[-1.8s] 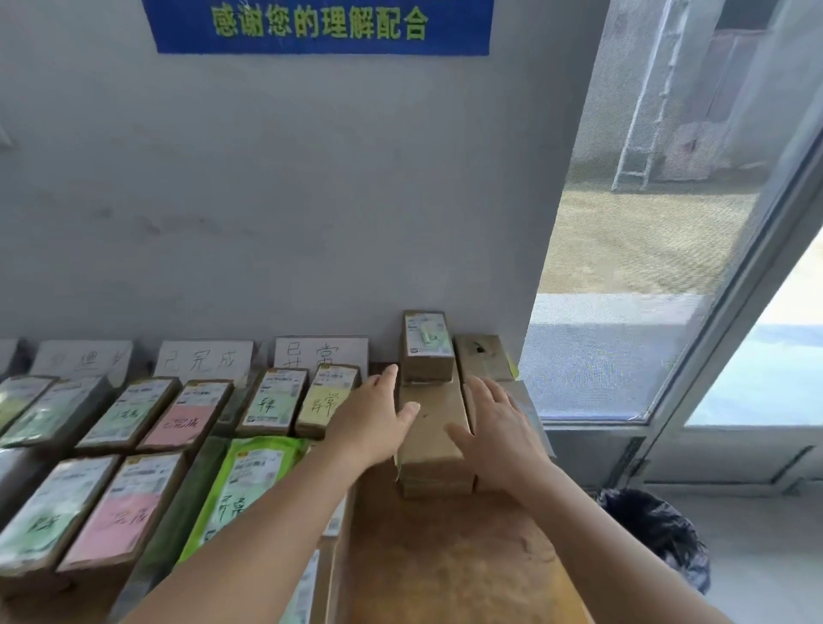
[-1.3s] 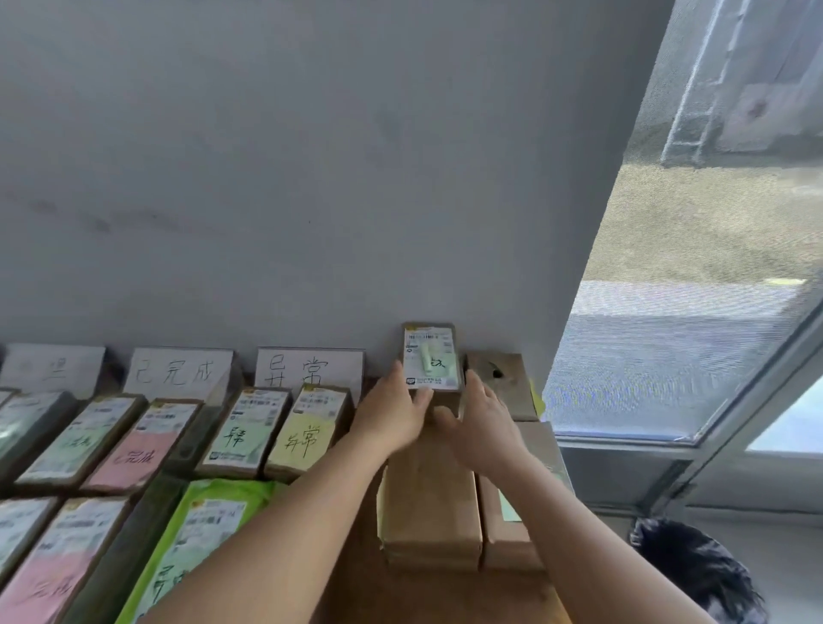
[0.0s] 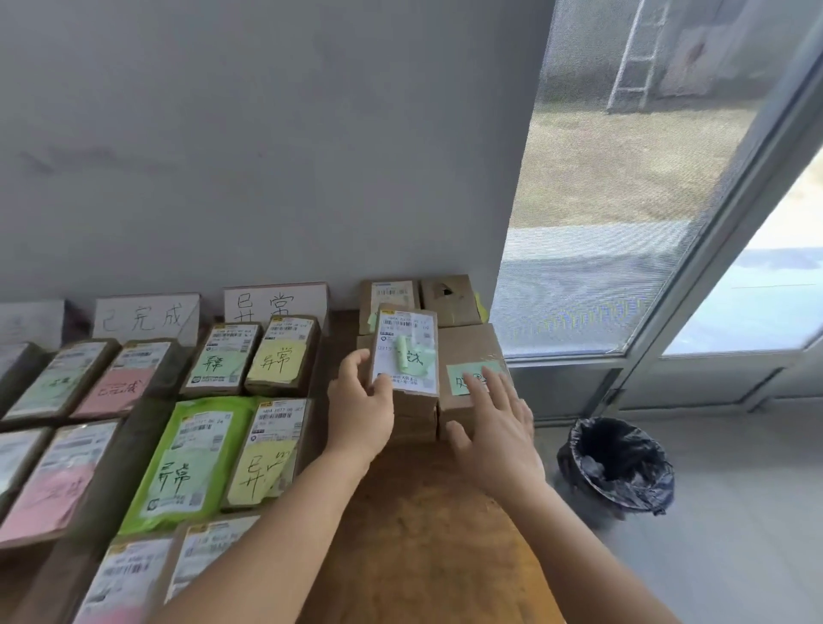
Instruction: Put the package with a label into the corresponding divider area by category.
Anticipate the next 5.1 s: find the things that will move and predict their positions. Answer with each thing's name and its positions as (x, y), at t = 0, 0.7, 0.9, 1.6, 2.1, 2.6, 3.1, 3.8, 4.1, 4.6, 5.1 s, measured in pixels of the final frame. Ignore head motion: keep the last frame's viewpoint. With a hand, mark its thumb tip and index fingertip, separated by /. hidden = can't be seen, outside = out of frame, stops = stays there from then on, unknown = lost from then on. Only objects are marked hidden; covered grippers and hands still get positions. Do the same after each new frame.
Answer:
small cardboard box with shipping label and green 已完成 note: (405, 351) (391, 351) (391, 352) (396, 360) (395, 359) (390, 360) (371, 332) outside outside outside outside
large plain cardboard box with green 处理中 note: (472, 371) (472, 371) (472, 371) (472, 371) (482, 363) (477, 347) (457, 321) (112, 418) outside outside outside
left hand: (379, 371)/(367, 345) (373, 395)/(369, 354) (389, 365)/(370, 361) (375, 360)/(360, 351) (373, 359)/(358, 349) (372, 362)/(370, 373) (350, 343)/(338, 332) outside outside outside outside
right hand: (451, 415)/(468, 364) (410, 419)/(410, 357) (413, 418)/(415, 360) (440, 404)/(491, 362) (447, 400)/(504, 362) (448, 390)/(511, 339) (424, 378)/(486, 317) (16, 551)/(155, 407) outside outside outside

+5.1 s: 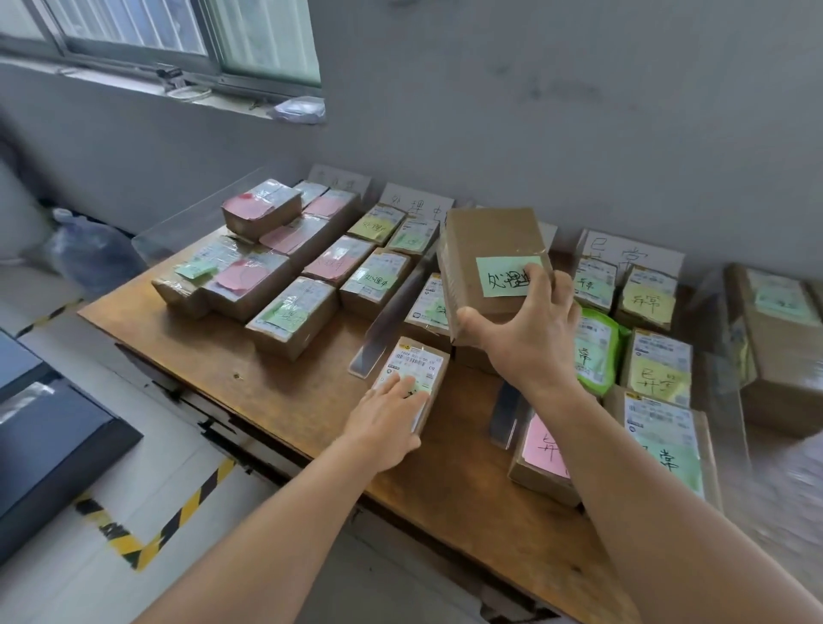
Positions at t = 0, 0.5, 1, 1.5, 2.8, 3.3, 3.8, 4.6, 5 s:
large plain cardboard box with green 处理中 note: (496, 268) (470, 248) (360, 252) (344, 330) (341, 317) (341, 317) (341, 317) hidden hidden
long cardboard box with yellow 已完成 note: (784, 373) (784, 373) (784, 373) (784, 373) (784, 373) (784, 373) (784, 373) (784, 373) (799, 354)
left hand: (420, 432)/(427, 384) (423, 318)/(413, 278) (288, 244)/(315, 256) (285, 313)/(291, 319) (391, 338)/(401, 283) (595, 431)/(602, 356) (795, 431)/(793, 350) outside/(790, 330) (799, 376)/(740, 357)
right hand: (462, 308)/(528, 263) (433, 281)/(496, 237) (296, 270)/(363, 238) (319, 340)/(333, 322) (396, 349)/(444, 295) (612, 446)/(687, 386) outside outside outside

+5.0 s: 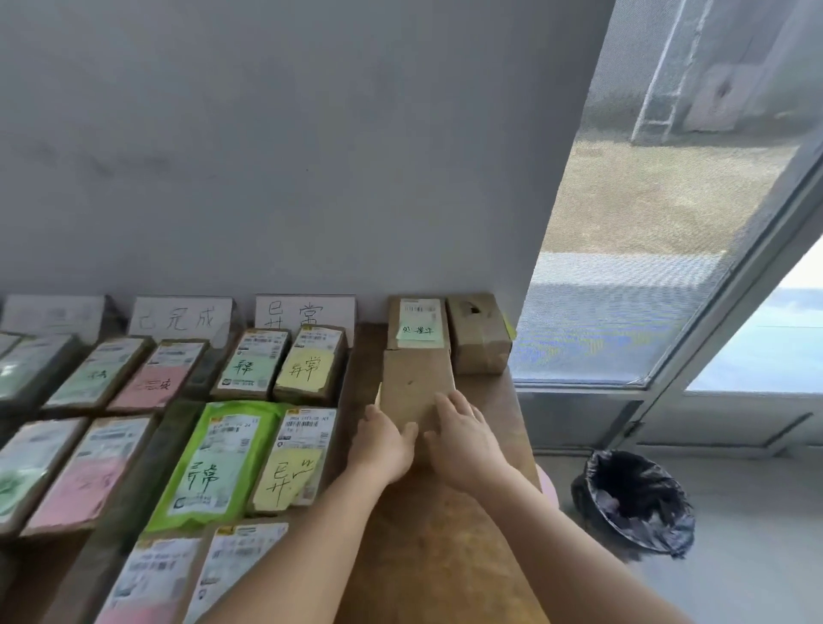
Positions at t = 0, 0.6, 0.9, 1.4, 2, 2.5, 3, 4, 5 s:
long cardboard box with yellow 已完成 note: (418, 390) (444, 394) (453, 411) (460, 406) (430, 402) (411, 392) (410, 394) (408, 400) (376, 332)
cardboard box with a hole and yellow 已完成 note: (478, 332) (478, 332) (478, 332) (478, 332) (478, 332) (476, 323) (476, 324) (474, 406) (460, 334)
left hand: (411, 419)/(377, 410) (440, 421)/(429, 390) (441, 433)/(429, 402) (471, 418)/(440, 395) (466, 419)/(422, 370) (446, 405)/(403, 361) (444, 404)/(402, 363) (435, 412)/(391, 380) (379, 370)/(344, 344)
right hand: (427, 426)/(437, 394) (455, 409)/(466, 424) (449, 426)/(474, 422) (496, 419)/(485, 420) (474, 361)/(498, 332) (446, 345)/(496, 323) (455, 345)/(494, 328) (482, 422)/(497, 391) (464, 367)/(472, 341)

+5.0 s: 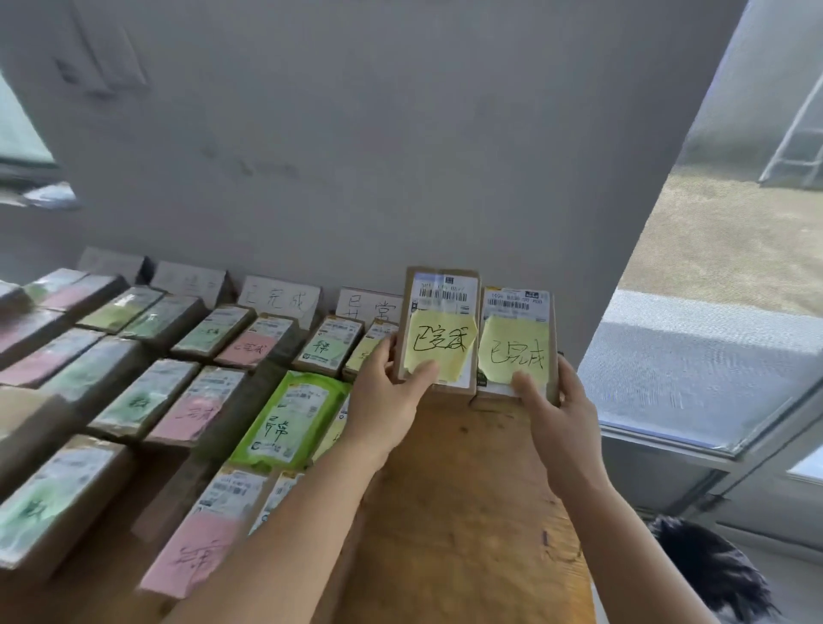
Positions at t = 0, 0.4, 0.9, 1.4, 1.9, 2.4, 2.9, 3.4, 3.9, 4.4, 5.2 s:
long cardboard box with yellow 已完成 note: (438, 329) (270, 317) (25, 399) (53, 426) (119, 502) stops
cardboard box with a hole and yellow 已完成 note: (517, 342) (351, 325) (55, 415) (79, 449) (160, 400) (160, 363) (169, 342) (182, 364) stops
left hand: (436, 360)/(409, 332) (235, 365)/(195, 330) outside outside (67, 574)/(29, 483) (57, 415)/(83, 400) (117, 357)/(135, 374) (128, 369)/(147, 377) (99, 395)/(101, 348) (168, 466)/(187, 406) (462, 397)/(449, 348)
right hand: (516, 372)/(528, 351) (342, 367)/(374, 329) (25, 447)/(89, 401) (47, 473)/(124, 431) (129, 414)/(199, 394) (136, 364)/(191, 357) (168, 350)/(188, 354) (171, 370)/(198, 377) (143, 403)/(186, 352) (218, 483)/(273, 420) (474, 407)/(503, 376)

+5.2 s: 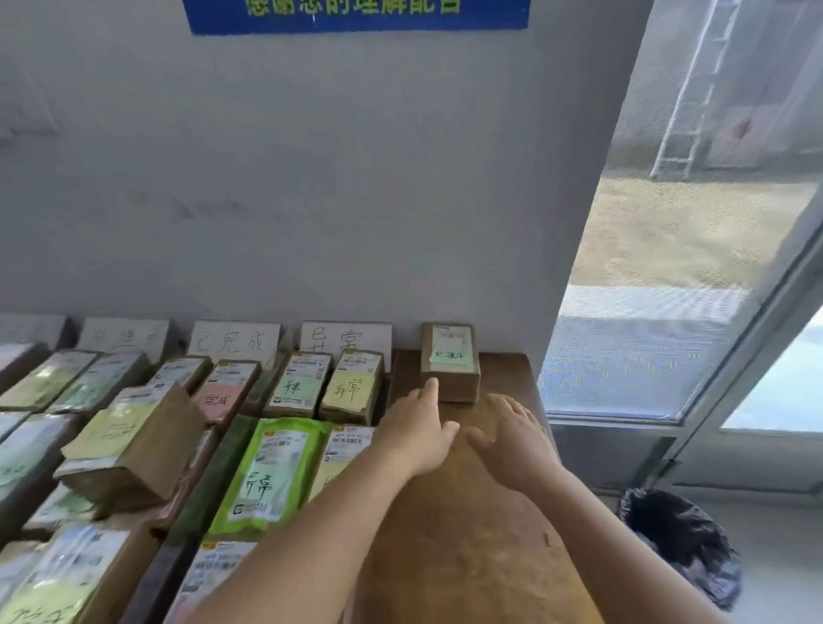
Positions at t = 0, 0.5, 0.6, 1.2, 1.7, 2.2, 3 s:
small cardboard box with shipping label and green 处理中 note: (450, 360) (450, 360) (450, 360) (458, 313) (294, 314) outside outside
left hand: (455, 416)/(433, 370) (446, 374)/(418, 344) (444, 370)/(414, 344) (455, 338)/(427, 315) (280, 359)/(239, 329) outside outside
right hand: (466, 423)/(487, 388) (468, 373)/(485, 356) (466, 369)/(484, 355) (465, 343)/(488, 323) (302, 360)/(336, 323) outside outside

